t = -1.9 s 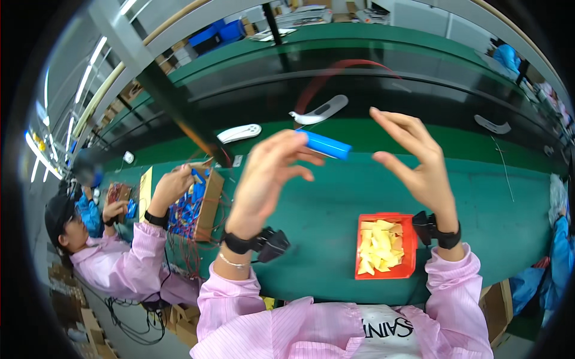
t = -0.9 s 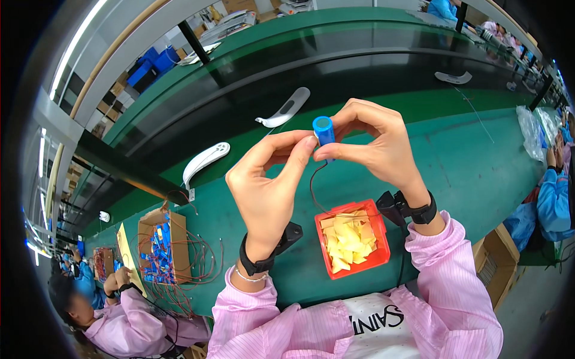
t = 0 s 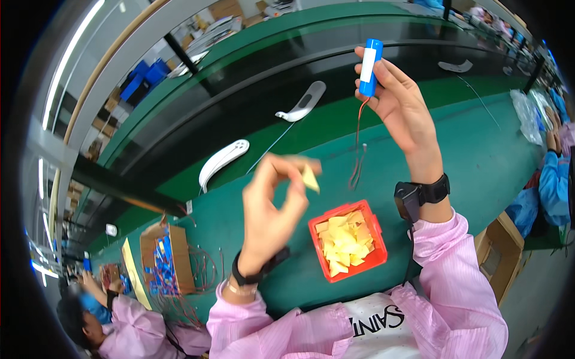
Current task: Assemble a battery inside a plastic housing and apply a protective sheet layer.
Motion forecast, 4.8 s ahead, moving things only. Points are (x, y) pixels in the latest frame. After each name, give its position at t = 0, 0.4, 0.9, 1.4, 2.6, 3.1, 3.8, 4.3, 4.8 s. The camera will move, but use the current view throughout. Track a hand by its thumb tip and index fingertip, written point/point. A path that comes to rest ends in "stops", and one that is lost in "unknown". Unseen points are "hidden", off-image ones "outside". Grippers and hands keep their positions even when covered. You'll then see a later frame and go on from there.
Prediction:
blue battery with wires: (370, 68) (406, 61) (411, 57) (340, 103) (302, 132) (205, 139) (172, 216) stops
white curved plastic housing: (304, 103) (304, 103) (335, 83) (312, 99) (310, 123) (219, 139) (160, 225) stops
white curved plastic housing: (223, 159) (223, 159) (223, 159) (223, 159) (223, 159) (317, 120) (286, 171) (300, 138) (296, 205)
left hand: (299, 180)/(298, 175) (327, 141)/(328, 150) (332, 97)/(324, 82) (287, 110)/(317, 98) (321, 130)/(322, 125) (197, 128)/(207, 124) (182, 195)/(189, 199) (166, 231)/(170, 232) (105, 231)/(113, 228)
right hand: (376, 71)/(354, 59) (415, 60)/(396, 52) (416, 58)/(404, 52) (317, 115)/(318, 98) (317, 106)/(318, 78) (334, 121)/(326, 93) (306, 170)/(288, 151) (318, 151)/(303, 126) (310, 212)/(283, 188)

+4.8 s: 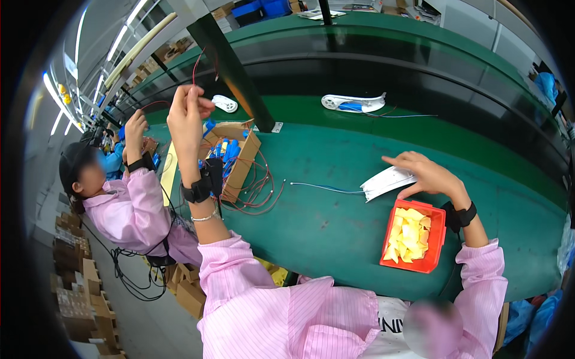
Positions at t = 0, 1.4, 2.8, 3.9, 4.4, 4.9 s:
blue battery with wires: (208, 127) (445, 125) (503, 118) (443, 121) (443, 122) (453, 135)
white curved plastic housing: (388, 180) (423, 170) (423, 170) (451, 111) (464, 109) (489, 134)
yellow adhesive backing paper: hidden (439, 126) (400, 242) hidden hidden hidden
left hand: (196, 89)/(204, 93) (436, 120)/(435, 113) (393, 239)/(399, 235) (417, 104)/(440, 108) (430, 115)/(445, 114) (437, 108)/(457, 136)
right hand: (398, 193)/(388, 159) (452, 130)/(441, 111) (511, 122)/(501, 108) (449, 133)/(451, 119) (446, 136)/(450, 121) (468, 126)/(473, 105)

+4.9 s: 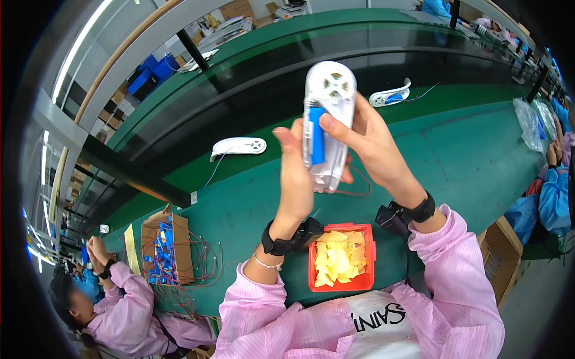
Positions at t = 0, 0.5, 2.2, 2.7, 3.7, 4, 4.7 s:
blue battery with wires: (316, 136) (333, 105) hidden hidden hidden hidden hidden
blue battery with wires: hidden hidden hidden hidden (314, 119) (315, 136) (318, 123)
white curved plastic housing: (329, 126) (343, 123) (379, 64) stops
yellow adhesive backing paper: hidden hidden hidden hidden (314, 119) (313, 141) (311, 125)
left hand: (275, 127)/(328, 128) (327, 109)/(335, 117) (168, 219)/(165, 228) (112, 225)/(117, 226) (204, 124)/(205, 123) (323, 154)/(312, 109) (289, 129)/(287, 124)
right hand: (324, 117)/(328, 86) (344, 97)/(337, 85) (342, 104)/(329, 105) (334, 112)/(323, 114) (327, 117)/(312, 105) (326, 128)/(314, 123) (324, 123)/(313, 105)

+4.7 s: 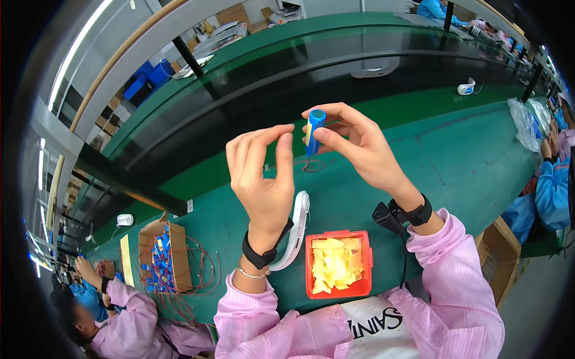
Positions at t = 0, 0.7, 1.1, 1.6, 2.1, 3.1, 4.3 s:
blue battery with wires: (314, 132) (309, 138) (308, 138) (295, 139) (349, 84) (315, 115) (295, 147)
white curved plastic housing: (296, 233) (296, 233) (296, 233) (296, 233) (292, 213) (279, 155) (289, 134)
yellow adhesive backing paper: (308, 134) (302, 138) (302, 141) (287, 139) (306, 223) hidden hidden
left hand: (286, 138)/(284, 133) (294, 142)/(291, 134) (296, 144)/(293, 140) (275, 137)/(284, 135) (304, 217)/(300, 216) (247, 134)/(288, 136) (260, 130)/(304, 117)
right hand: (321, 132)/(310, 113) (313, 145)/(301, 117) (313, 147)/(301, 119) (310, 149)/(295, 130) (366, 99)/(343, 91) (332, 135)/(319, 112) (310, 162)/(304, 147)

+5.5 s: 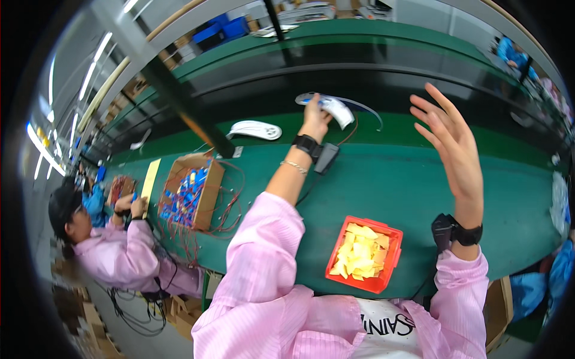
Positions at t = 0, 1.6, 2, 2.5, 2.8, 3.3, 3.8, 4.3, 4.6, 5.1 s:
blue battery with wires: hidden (260, 125) (383, 143) (411, 127) (406, 129) (401, 125) (427, 112) (508, 105) (498, 101) (445, 98)
white curved plastic housing: (331, 108) (501, 109) stops
white curved plastic housing: (256, 130) (256, 130) (256, 130) (256, 130) (256, 130) (256, 130) (256, 130) (256, 130) (412, 128) (403, 89)
yellow adhesive backing paper: hidden hidden hidden (407, 127) (399, 131) (392, 126) (364, 118) hidden hidden hidden
left hand: (317, 93)/(324, 98) (217, 106)/(221, 109) (356, 122)/(362, 125) (400, 138)/(399, 129) (397, 131)/(394, 123) (389, 123)/(385, 120) (353, 110)/(358, 111) (380, 140)/(381, 146) (404, 126)/(398, 121) (396, 112)/(393, 98)
right hand: (433, 116)/(429, 89) (378, 163)/(370, 146) (391, 155)/(390, 120) (402, 134)/(414, 116) (396, 142)/(411, 117) (390, 144)/(406, 96) (435, 123)/(421, 99) (514, 115)/(505, 93) (501, 116)/(493, 90) (450, 114)/(447, 94)

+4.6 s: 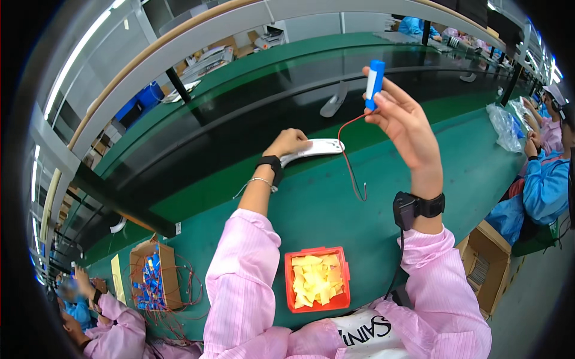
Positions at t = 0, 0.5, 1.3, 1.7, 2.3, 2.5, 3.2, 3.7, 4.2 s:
blue battery with wires: (374, 85) (316, 114) (278, 155) (277, 158) (268, 163) (272, 168) (243, 142) hidden hidden
white curved plastic housing: (313, 147) (278, 123) (271, 145) (272, 146) (264, 150) (277, 159) (252, 157) (229, 150) (229, 150)
left hand: (309, 147)/(303, 144) (285, 144)/(279, 132) (298, 173)/(282, 154) (297, 178)/(282, 154) (291, 181)/(274, 158) (298, 183)/(286, 162) (250, 145)/(261, 151) (176, 195)/(180, 194) (149, 241)/(149, 248)
right hand: (380, 98)/(366, 76) (323, 128)/(319, 108) (287, 167)/(285, 149) (286, 170)/(283, 153) (280, 184)/(275, 167) (288, 160)/(311, 117) (295, 153)/(314, 112) (415, 87)/(413, 79) (360, 107)/(353, 100)

